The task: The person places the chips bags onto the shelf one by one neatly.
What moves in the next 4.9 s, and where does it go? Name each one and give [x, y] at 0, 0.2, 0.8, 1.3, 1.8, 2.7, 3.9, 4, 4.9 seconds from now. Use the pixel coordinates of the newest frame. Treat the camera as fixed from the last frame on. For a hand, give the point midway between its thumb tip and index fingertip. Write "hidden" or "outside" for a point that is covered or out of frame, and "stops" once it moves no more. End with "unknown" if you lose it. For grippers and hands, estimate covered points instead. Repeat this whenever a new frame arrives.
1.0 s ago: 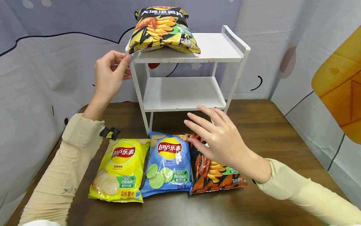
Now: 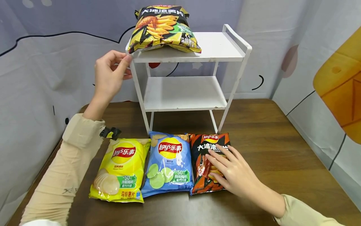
black and orange Lay's chips bag: [213, 162] [213, 162] [213, 162] [214, 161] [213, 161] [216, 158] [221, 153] [223, 152] [249, 129]
right hand: [207, 162] [208, 168] [208, 179] [209, 177] [211, 172] [215, 165] [224, 157] [226, 157] [270, 143]

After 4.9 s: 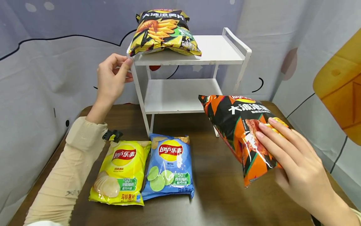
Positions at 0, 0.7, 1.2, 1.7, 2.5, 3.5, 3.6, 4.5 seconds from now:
black and orange Lay's chips bag: [249, 131] [267, 93] [259, 55] [241, 34] [219, 21] [215, 26] stops
right hand: [270, 145] [282, 115] [271, 69] [246, 44] [219, 24] [212, 27] [212, 27] [206, 41]

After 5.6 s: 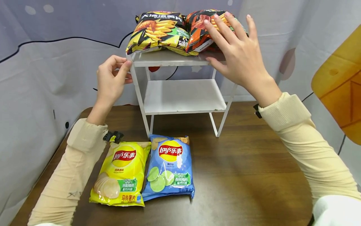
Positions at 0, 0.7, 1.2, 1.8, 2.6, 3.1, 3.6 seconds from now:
right hand: [206, 44] [207, 53] [203, 73] [192, 105] [177, 144] [169, 172] [165, 184]

